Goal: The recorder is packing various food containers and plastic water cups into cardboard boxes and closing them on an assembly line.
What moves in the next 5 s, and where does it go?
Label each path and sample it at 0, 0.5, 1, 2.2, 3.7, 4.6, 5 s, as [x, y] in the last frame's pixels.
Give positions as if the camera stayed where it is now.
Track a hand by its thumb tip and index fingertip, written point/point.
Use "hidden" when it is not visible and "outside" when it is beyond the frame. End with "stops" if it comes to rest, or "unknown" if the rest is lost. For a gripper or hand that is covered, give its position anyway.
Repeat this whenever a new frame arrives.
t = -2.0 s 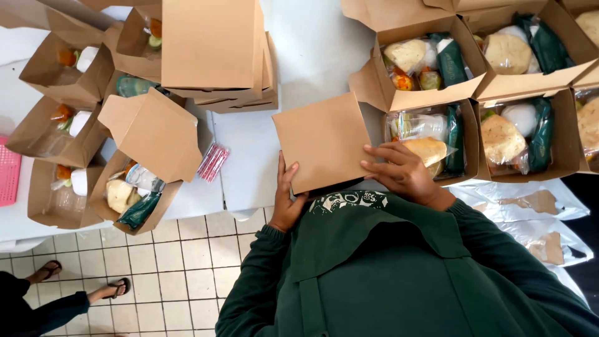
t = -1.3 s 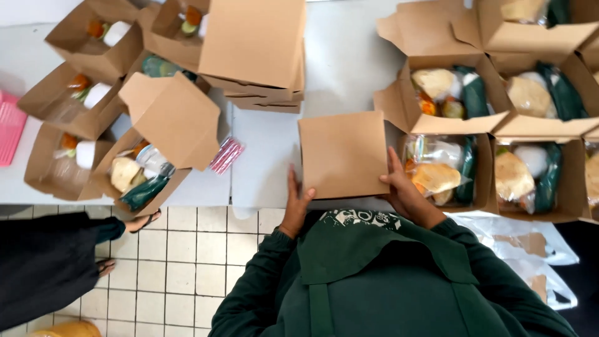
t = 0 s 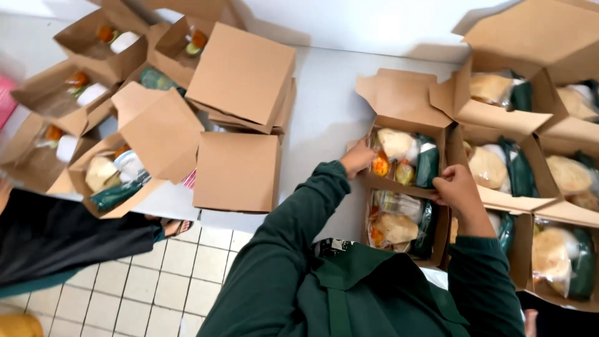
brown cardboard meal box: [404, 154] [359, 151] [273, 192] [314, 203] [318, 205] [214, 188] [216, 182]
clear plastic water cup: [398, 203] [398, 203] [398, 203] [300, 180] [187, 152] stops
left hand: [375, 155]/[369, 137] [308, 180]/[300, 133] [230, 223]/[225, 175] [286, 213]/[286, 184] [291, 200]/[289, 186] [180, 176]/[178, 157] [181, 184]/[172, 166]
right hand: [435, 180]/[442, 173] [405, 193]/[409, 163] [319, 231]/[326, 202] [300, 192]/[300, 170] [351, 196]/[355, 196] [255, 165]/[261, 162] [304, 113]/[252, 113]

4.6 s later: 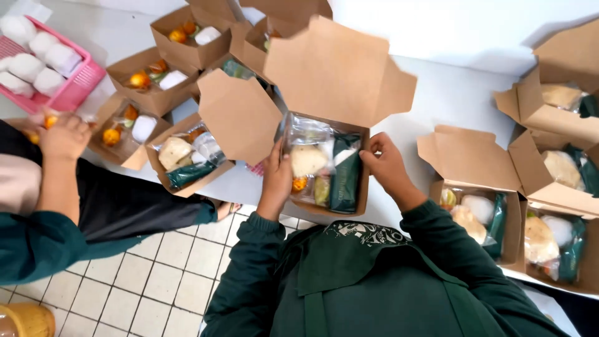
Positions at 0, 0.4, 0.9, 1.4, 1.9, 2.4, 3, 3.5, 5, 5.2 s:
brown cardboard meal box: [325, 167] [330, 161] [317, 166] [318, 164] [324, 163] [333, 161] [336, 155] stops
left hand: [289, 155]/[285, 137] [292, 162]/[281, 145] [293, 182]/[292, 157] [294, 182]/[286, 158] [294, 183]/[285, 159] [293, 198]/[285, 143] [309, 192]/[300, 146] [304, 185]/[302, 154] [296, 183]/[297, 157] [296, 183]/[296, 157]
right hand: [370, 146]/[373, 145] [447, 92]/[393, 91] [294, 194]/[267, 167] [283, 180]/[282, 172] [283, 188]/[287, 180] [290, 194]/[282, 159] [366, 189]/[377, 162] [373, 185]/[379, 167] [375, 195]/[378, 164] [369, 193]/[378, 167]

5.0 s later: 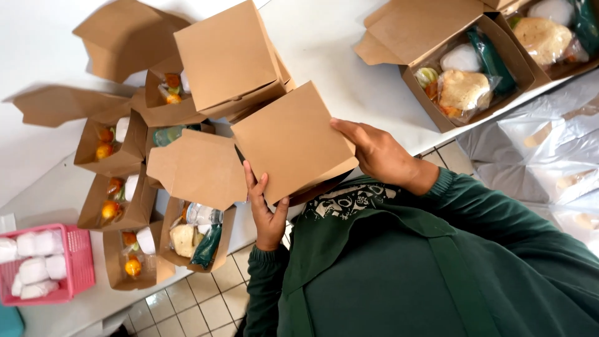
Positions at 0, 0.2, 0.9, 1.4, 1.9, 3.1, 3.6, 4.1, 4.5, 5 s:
brown cardboard meal box: [293, 143] [292, 144] [295, 144] [287, 142] [287, 137] [283, 134] [276, 145] [333, 86] hidden hidden
left hand: [287, 194]/[267, 173] [287, 193]/[266, 174] [285, 196]/[268, 178] [284, 196]/[267, 177] [268, 193]/[263, 177] [271, 194]/[273, 182] [257, 195]/[252, 186] unknown
right hand: [359, 145]/[334, 119] [353, 147]/[337, 123] [345, 167]/[331, 124] [347, 172]/[334, 145] [341, 166]/[337, 152] [334, 168]/[318, 155] [330, 168]/[309, 134] [443, 91]/[437, 63] outside outside

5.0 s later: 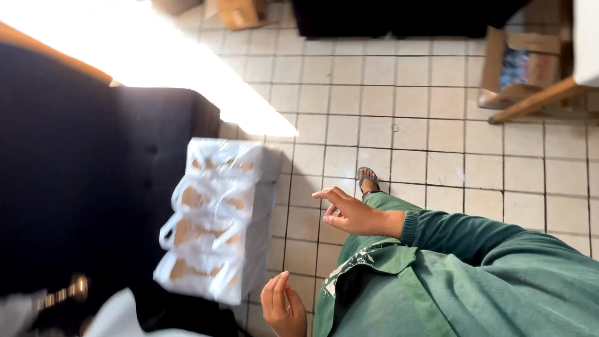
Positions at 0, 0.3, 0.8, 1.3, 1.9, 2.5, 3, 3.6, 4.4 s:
bunch of sealed plastic water cups: hidden hidden hidden hidden hidden [513, 70] [529, 70] [502, 34] [498, 46]
left hand: [285, 286]/[284, 273] [334, 144]/[337, 133] [435, 6]/[443, 1] [485, 11]/[488, 11] [470, 57]/[472, 58] [471, 70]/[471, 72] [467, 67]/[468, 69] [492, 29]/[499, 39] [486, 40]/[495, 42]
right hand: [327, 220]/[313, 196] [405, 111]/[407, 74] [488, 72]/[520, 56] [505, 66]/[518, 67] [496, 74]/[522, 76] [500, 72]/[522, 66] [526, 66]/[546, 73] [496, 35]/[513, 26] [529, 50]/[534, 51]

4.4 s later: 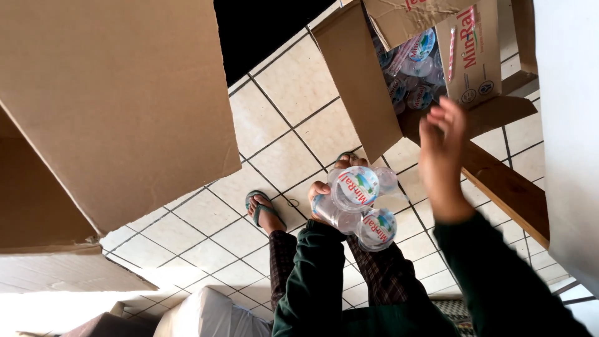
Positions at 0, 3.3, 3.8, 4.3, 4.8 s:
bunch of sealed plastic water cups: [356, 204] [318, 300] outside outside outside
clear plastic water cup: hidden [401, 184] [326, 333] outside outside
clear plastic water cup: hidden [415, 169] [318, 325] outside outside
clear plastic water cup: hidden [430, 158] outside outside outside
left hand: [324, 189]/[345, 162] outside/[343, 328] outside outside outside
right hand: [424, 126]/[436, 107] [425, 177]/[420, 162] unknown

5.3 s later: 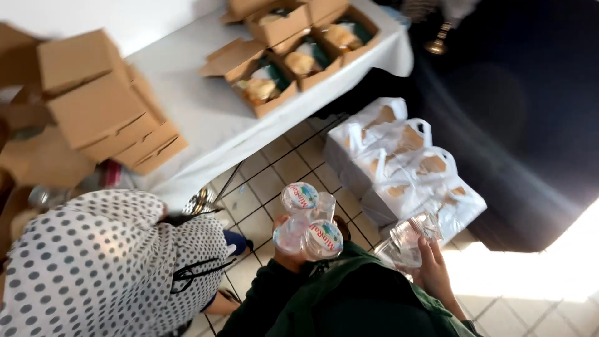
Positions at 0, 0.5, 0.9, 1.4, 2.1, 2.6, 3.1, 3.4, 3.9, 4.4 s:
bunch of sealed plastic water cups: [307, 223] [273, 177] [215, 141] [180, 116] [218, 109] [228, 87] [229, 68] [224, 31] [242, 48] [248, 56]
clear plastic water cup: [395, 253] [344, 117] [240, 73] [236, 83] stops
clear plastic water cup: [408, 240] [349, 109] [248, 57] [246, 68] [255, 13] [256, 31] [263, 30] stops
clear plastic water cup: [420, 228] [347, 87] [243, 24] [237, 33] outside outside outside outside hidden hidden
clear plastic water cup: hidden hidden hidden hidden hidden hidden hidden hidden [262, 42] [304, 17]
left hand: [285, 216]/[317, 202] [249, 174]/[274, 151] [190, 145]/[211, 126] [164, 107]/[189, 97] [196, 100]/[212, 93] [187, 83]/[201, 79] [187, 53]/[197, 54] [197, 11]/[206, 19] [230, 47]/[244, 46] [233, 55]/[251, 48]
right hand: [425, 241]/[417, 231] [348, 114]/[355, 99] [246, 68]/[234, 54] [240, 65]/[232, 59] [258, 0]/[245, 8] outside/[249, 11] outside outside [273, 46]/[258, 33] [307, 19]/[307, 15]

